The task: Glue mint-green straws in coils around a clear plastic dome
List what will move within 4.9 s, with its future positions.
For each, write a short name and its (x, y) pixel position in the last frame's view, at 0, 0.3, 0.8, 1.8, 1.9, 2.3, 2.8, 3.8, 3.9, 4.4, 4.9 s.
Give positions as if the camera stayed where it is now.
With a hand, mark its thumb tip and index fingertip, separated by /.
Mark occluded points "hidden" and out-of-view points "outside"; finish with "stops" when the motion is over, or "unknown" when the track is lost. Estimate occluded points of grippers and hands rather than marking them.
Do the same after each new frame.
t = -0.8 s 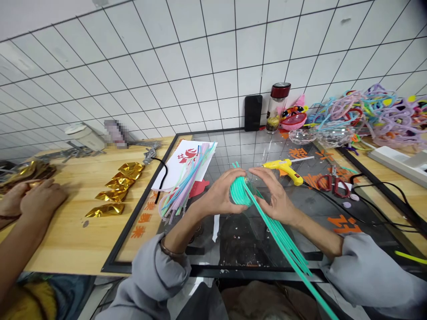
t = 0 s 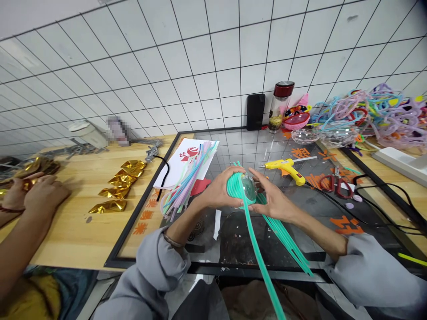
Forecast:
yellow hot glue gun: (286, 166) (286, 166) (286, 166) (286, 166) (286, 166) (286, 166) (286, 166) (285, 161) (285, 156) (275, 163) (272, 165)
left hand: (247, 206)/(246, 174) (245, 204)/(246, 176) (244, 198)/(244, 174) (245, 210)/(250, 178) (246, 210)/(250, 178) (247, 211)/(252, 178) (245, 212)/(250, 179) (242, 208)/(247, 178) stops
right hand: (248, 206)/(248, 169) (246, 207)/(246, 172) (246, 203)/(246, 174) (247, 206)/(243, 175) (247, 206)/(243, 176) (248, 205)/(244, 175) (264, 178)/(263, 168) (281, 166)/(291, 167) (283, 164)/(291, 161) (273, 173)/(283, 175) (269, 174)/(278, 174)

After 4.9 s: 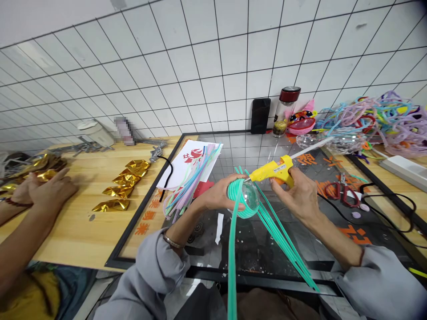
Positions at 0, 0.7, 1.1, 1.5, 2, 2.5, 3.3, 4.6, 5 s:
right hand: (273, 179)/(283, 179) (273, 180)/(283, 185) (274, 181)/(284, 187) (274, 182)/(284, 189) (275, 181)/(286, 188) (274, 182)/(285, 189) (278, 181)/(290, 188) (282, 182)/(291, 189) (282, 182)/(290, 189)

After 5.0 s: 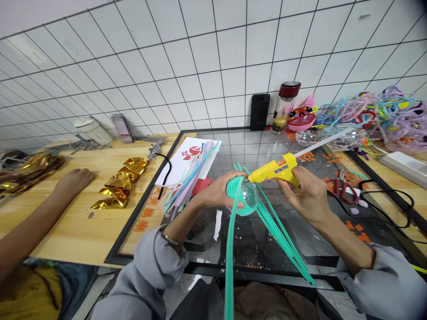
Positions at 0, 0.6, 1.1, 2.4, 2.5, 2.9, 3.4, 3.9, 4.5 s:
yellow hot glue gun: (278, 169) (278, 169) (278, 169) (279, 169) (279, 169) (279, 169) (290, 163) (288, 168) (288, 169)
right hand: (280, 178)/(288, 186) (281, 179)/(288, 186) (281, 180)/(288, 185) (281, 179)/(288, 185) (282, 179)/(287, 185) (279, 179)/(291, 186) (284, 169)/(295, 174) (284, 171)/(296, 170) (252, 206)/(238, 202)

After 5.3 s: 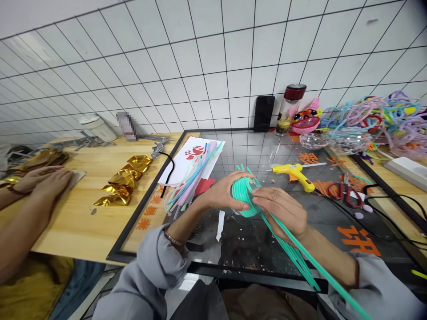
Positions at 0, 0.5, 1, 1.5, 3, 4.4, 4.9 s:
left hand: (250, 212)/(255, 179) (250, 213)/(255, 179) (249, 211)/(253, 181) (250, 212)/(253, 182) (250, 210)/(253, 183) (250, 185)/(250, 184) (248, 183)/(248, 182)
right hand: (262, 208)/(251, 204) (261, 208)/(249, 206) (260, 208)/(249, 206) (261, 208)/(249, 205) (261, 206)/(249, 206) (260, 205)/(252, 194) (252, 214)/(249, 176)

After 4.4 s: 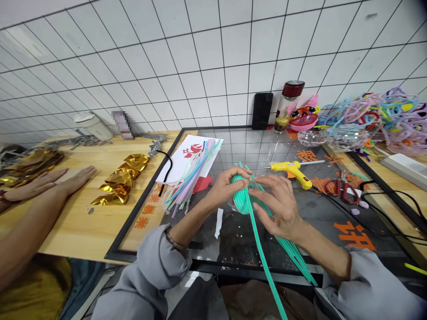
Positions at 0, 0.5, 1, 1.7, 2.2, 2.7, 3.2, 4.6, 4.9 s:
clear plastic dome with mint-green straw coils: (244, 195) (246, 194) (248, 194) (249, 195) (250, 194) (242, 180) (240, 177) (246, 183) (248, 187)
left hand: (248, 183)/(248, 181) (246, 181)/(246, 180) (243, 184)/(249, 179) (247, 224)/(253, 178) (251, 215)/(253, 178) (243, 192)/(239, 166) (237, 178)/(247, 165) (243, 195)/(242, 165) (244, 205)/(243, 167)
right hand: (258, 202)/(250, 192) (249, 211)/(247, 174) (247, 209)/(248, 173) (247, 208)/(248, 174) (246, 206)/(249, 173) (269, 189)/(272, 159) (250, 201)/(258, 168) (274, 170)/(253, 162) (281, 170)/(256, 160)

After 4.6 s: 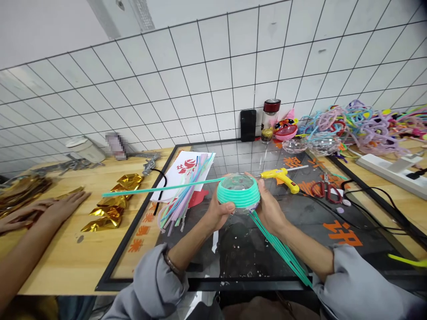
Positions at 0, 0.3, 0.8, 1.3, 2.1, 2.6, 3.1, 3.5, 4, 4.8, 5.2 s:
clear plastic dome with mint-green straw coils: (238, 193) (240, 196) (248, 208) (249, 209) (245, 198) (240, 198) (234, 199) stops
left hand: (235, 204)/(233, 176) (236, 214)/(234, 177) (247, 241)/(242, 186) (247, 240)/(241, 186) (245, 209)/(242, 181) (248, 204)/(240, 185) (244, 205)/(238, 193) (242, 203)/(236, 194) (235, 196)/(237, 189) (232, 192)/(242, 195) (228, 190)/(242, 192)
right hand: (261, 178)/(243, 172) (267, 178)/(246, 170) (274, 181)/(245, 179) (274, 180)/(245, 182) (260, 184)/(248, 173) (250, 193)/(243, 176) (244, 203)/(227, 191) (246, 210)/(228, 193) (248, 211)/(233, 189) (248, 212)/(234, 188) (251, 213)/(239, 185)

